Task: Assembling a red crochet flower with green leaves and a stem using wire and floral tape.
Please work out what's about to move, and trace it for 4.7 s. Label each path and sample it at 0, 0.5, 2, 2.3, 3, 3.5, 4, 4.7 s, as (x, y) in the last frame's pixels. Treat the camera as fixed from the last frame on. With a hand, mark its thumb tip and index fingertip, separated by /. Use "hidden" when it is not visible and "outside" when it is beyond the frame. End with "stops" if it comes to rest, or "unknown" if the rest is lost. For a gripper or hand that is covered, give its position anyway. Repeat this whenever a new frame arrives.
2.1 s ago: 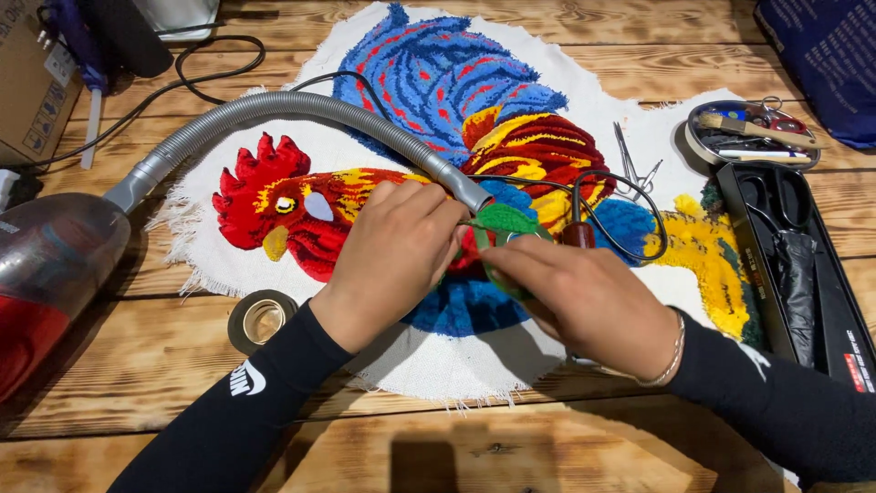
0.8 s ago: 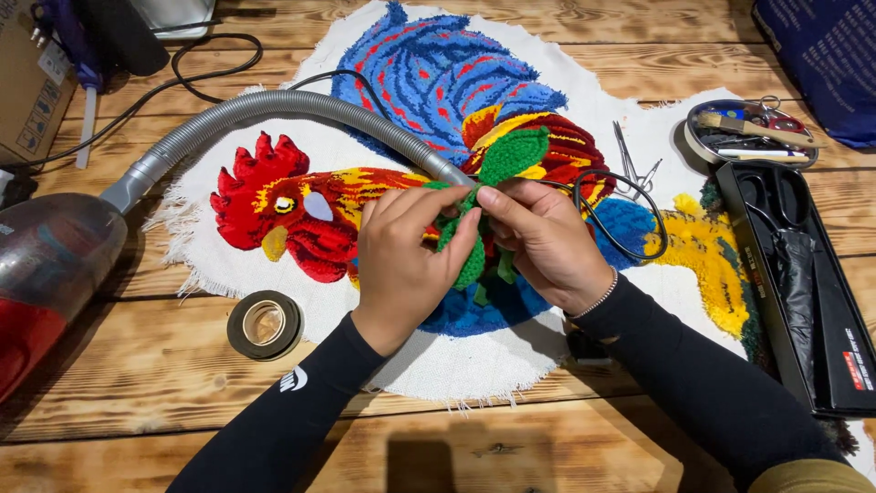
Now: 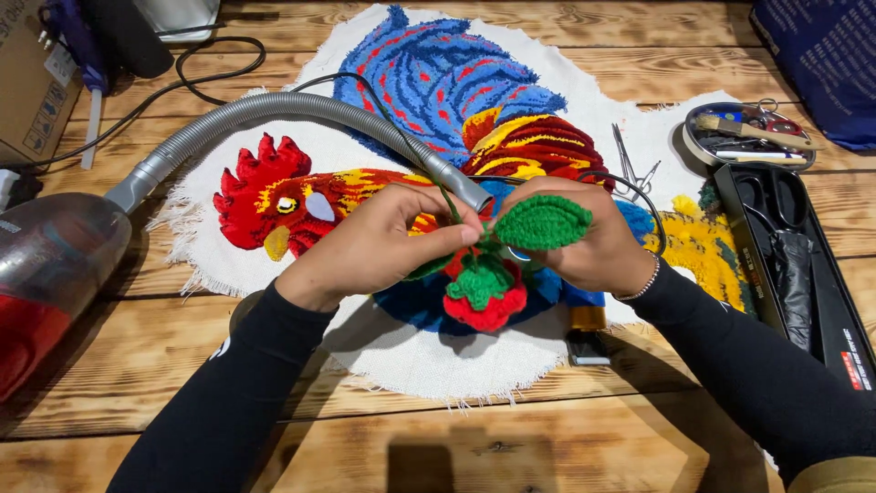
red crochet flower with green leaves and wire stem: (490, 260) (505, 267) (472, 228) (475, 251) (408, 255) (381, 245) (319, 219) (165, 178)
green floral tape roll: (520, 253) (520, 253) (520, 253) (520, 253) (520, 253) (520, 253) (533, 242) (688, 199)
left hand: (472, 239)/(481, 237) (478, 208)/(492, 206) (482, 215)/(482, 197) (483, 236)/(483, 218) (423, 234)/(427, 216) (381, 211)/(389, 192) (298, 175)/(301, 152) (139, 131)/(131, 122)
right hand: (506, 242)/(504, 222) (513, 236)/(507, 220) (502, 211)/(504, 190) (535, 232)/(526, 170) (547, 195)/(546, 174) (528, 178)/(554, 164) (534, 232)/(523, 209) (689, 221)/(678, 185)

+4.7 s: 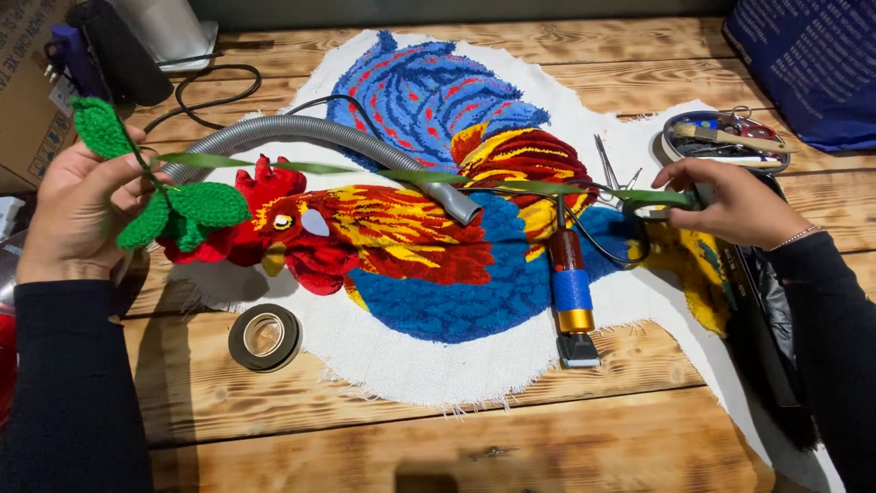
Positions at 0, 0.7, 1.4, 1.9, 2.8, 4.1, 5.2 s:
red crochet flower with green leaves and wire stem: (167, 199) (347, 210) (464, 254) (471, 259) (467, 281) (459, 298) (441, 274)
green floral tape roll: (660, 200) (564, 180) hidden hidden (522, 210) stops
left hand: (144, 155)/(136, 148) (337, 157)/(346, 128) (461, 230)/(462, 211) (461, 246)/(469, 235) (441, 272)/(453, 254) (433, 278)/(422, 274) (435, 265)/(439, 280)
right hand: (668, 222)/(656, 189) (563, 173)/(549, 158) (484, 245)/(468, 222) (490, 244)/(482, 249) (467, 257)/(464, 246) (461, 296)/(452, 284) (437, 289)/(452, 270)

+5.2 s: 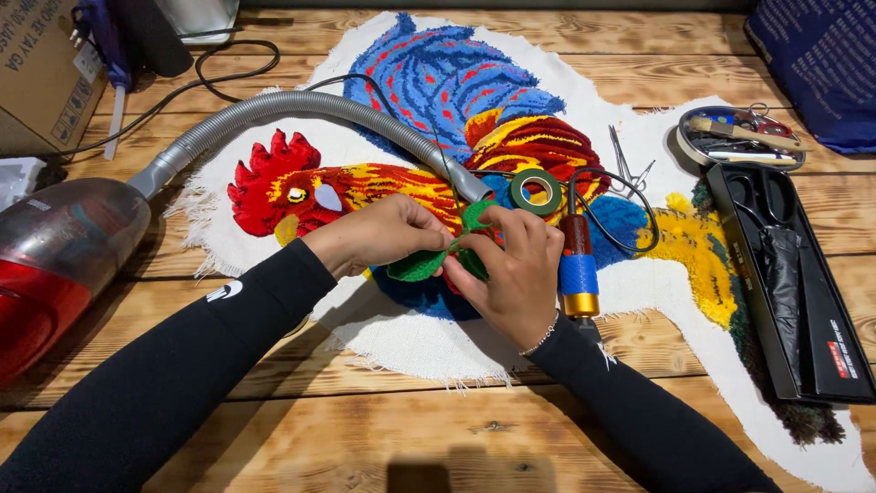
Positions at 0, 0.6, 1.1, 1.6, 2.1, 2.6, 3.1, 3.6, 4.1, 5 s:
red crochet flower with green leaves and wire stem: (452, 249) (456, 245) (457, 243) (458, 241) (458, 239) (463, 254) (467, 258) (460, 243) (464, 247) (469, 250)
left hand: (446, 241)/(448, 256) (452, 236)/(459, 242) (448, 234)/(456, 238) (450, 233)/(453, 235) (444, 234)/(449, 239) (450, 239)/(437, 253) (454, 240)/(446, 256) (451, 237)/(447, 252) (449, 259)/(455, 257) (463, 260)/(456, 258)
right hand: (447, 263)/(463, 244) (458, 256)/(476, 241) (456, 261)/(469, 245) (465, 259)/(469, 249) (461, 264)/(465, 254) (471, 238)/(470, 222) (470, 240)/(471, 232) (459, 258)/(460, 241) (466, 262)/(469, 263) (468, 270)/(469, 273)

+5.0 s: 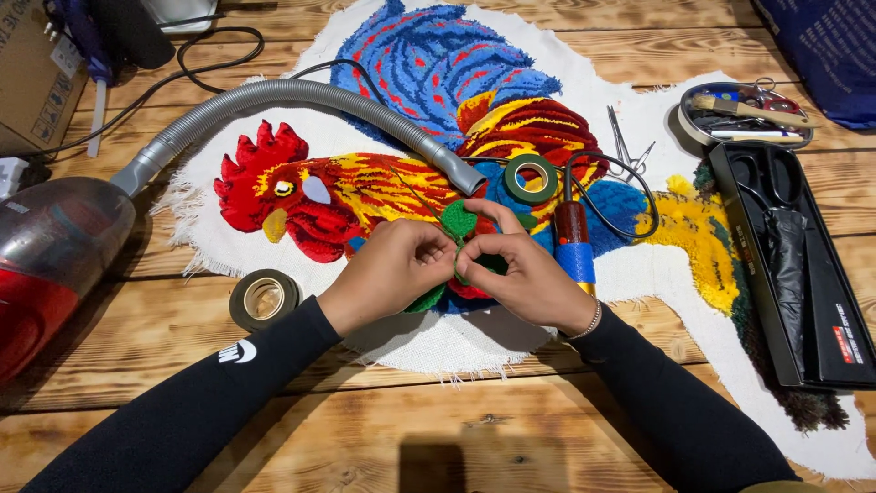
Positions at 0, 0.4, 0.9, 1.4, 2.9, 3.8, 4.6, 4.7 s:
slim silver scissors: (621, 147) (621, 147) (621, 147) (621, 147) (620, 142) (601, 150) (518, 233) (518, 235)
left hand: (455, 259)/(448, 257) (456, 261)/(449, 256) (452, 261)/(454, 256) (455, 263)/(459, 257) (442, 251)/(449, 231) (430, 248)/(441, 235) (429, 257)/(444, 250) (427, 255)/(444, 250)
right hand: (461, 270)/(462, 273) (463, 272)/(462, 274) (463, 274)/(464, 276) (470, 276)/(469, 279) (622, 166)/(646, 152) (604, 174)/(610, 174) (563, 240)/(551, 247) (561, 241)/(545, 249)

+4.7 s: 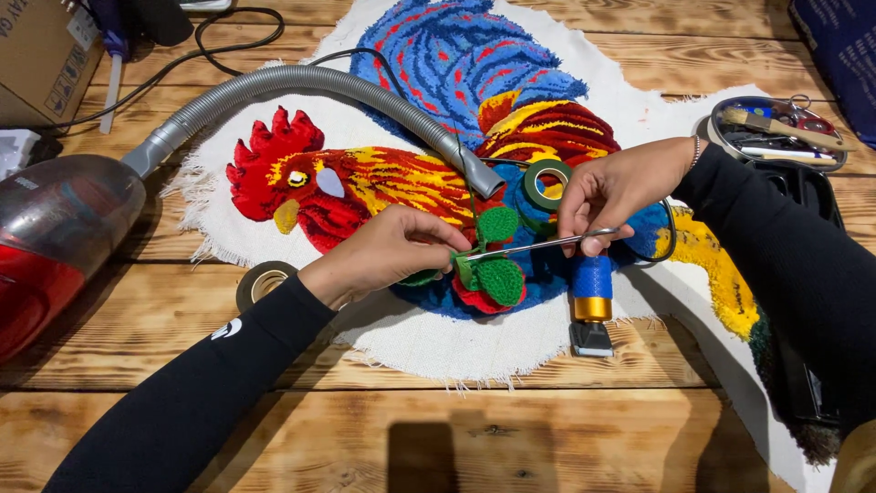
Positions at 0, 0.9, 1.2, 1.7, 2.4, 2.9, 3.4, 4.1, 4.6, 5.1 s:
slim silver scissors: (545, 244) (532, 245) (541, 252) (508, 353) stops
left hand: (448, 259)/(465, 254) (443, 239)/(462, 244) (443, 240)/(462, 245) (438, 235)/(458, 235) (451, 238)/(455, 224) (452, 247)/(454, 223) (453, 247)/(454, 220) (467, 243)/(469, 251) (466, 257)/(463, 260) (470, 259)/(466, 263)
right hand: (589, 252)/(570, 258) (573, 260)/(562, 263) (578, 257)/(565, 264) (559, 374)/(515, 344) (475, 260)/(467, 242) (479, 256)/(477, 246) (474, 262)/(474, 244) (479, 258)/(479, 240) (487, 268)/(482, 237) (491, 260)/(487, 197)

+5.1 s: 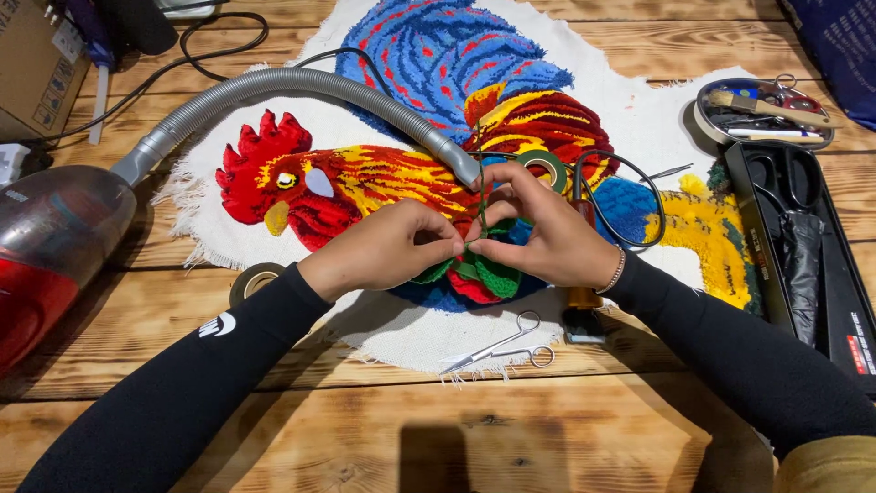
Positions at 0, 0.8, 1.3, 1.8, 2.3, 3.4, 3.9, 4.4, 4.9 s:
red crochet flower with green leaves and wire stem: (476, 266) (491, 268) (476, 261) (480, 263) (482, 257) (476, 250) (472, 246) (472, 242) (460, 243)
left hand: (459, 251)/(456, 256) (453, 267)/(450, 258) (451, 228)/(456, 216) (471, 253)/(476, 263) (463, 250)/(453, 243) (448, 233)/(446, 209) (454, 229)/(466, 211) (457, 247)/(463, 195) (422, 240)/(440, 163)
right hand: (480, 251)/(474, 189) (478, 245)/(481, 204) (481, 247)/(479, 183) (480, 248)/(482, 193) (485, 260)/(480, 183) (488, 233)/(497, 167) (486, 235)/(494, 175) (486, 235)/(495, 182) (491, 216)/(482, 227)

